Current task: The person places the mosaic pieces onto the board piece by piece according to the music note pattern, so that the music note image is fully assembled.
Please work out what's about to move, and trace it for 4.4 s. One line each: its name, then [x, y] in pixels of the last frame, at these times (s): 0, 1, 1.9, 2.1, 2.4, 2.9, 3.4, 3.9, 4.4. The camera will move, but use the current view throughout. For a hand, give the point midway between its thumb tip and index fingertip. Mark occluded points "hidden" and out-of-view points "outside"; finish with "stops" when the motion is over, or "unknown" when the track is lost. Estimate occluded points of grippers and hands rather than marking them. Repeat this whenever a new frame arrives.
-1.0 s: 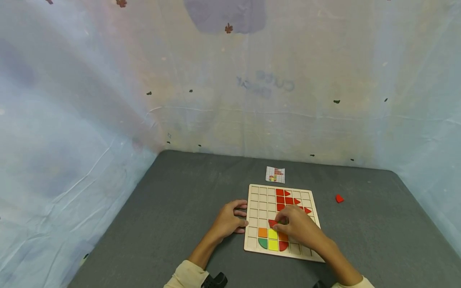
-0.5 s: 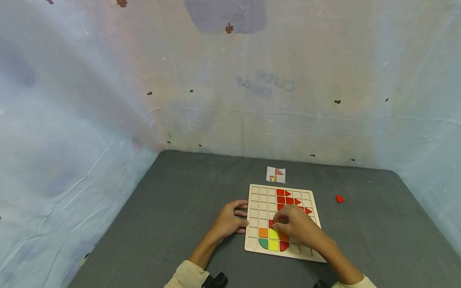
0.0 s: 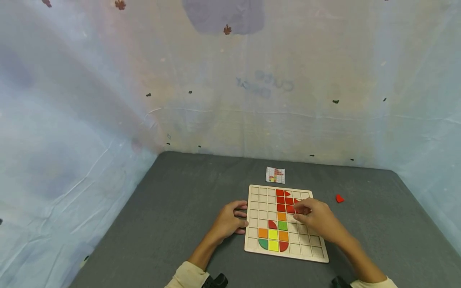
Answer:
red quarter-circle mosaic piece: [339, 198] [340, 199] [339, 200] [339, 201] [339, 201] [326, 203] [308, 204] [292, 207] [278, 214]
right hand: [291, 215] [335, 200] [338, 203] [339, 204] [337, 205] [323, 206] [305, 206] [289, 209] [274, 216]

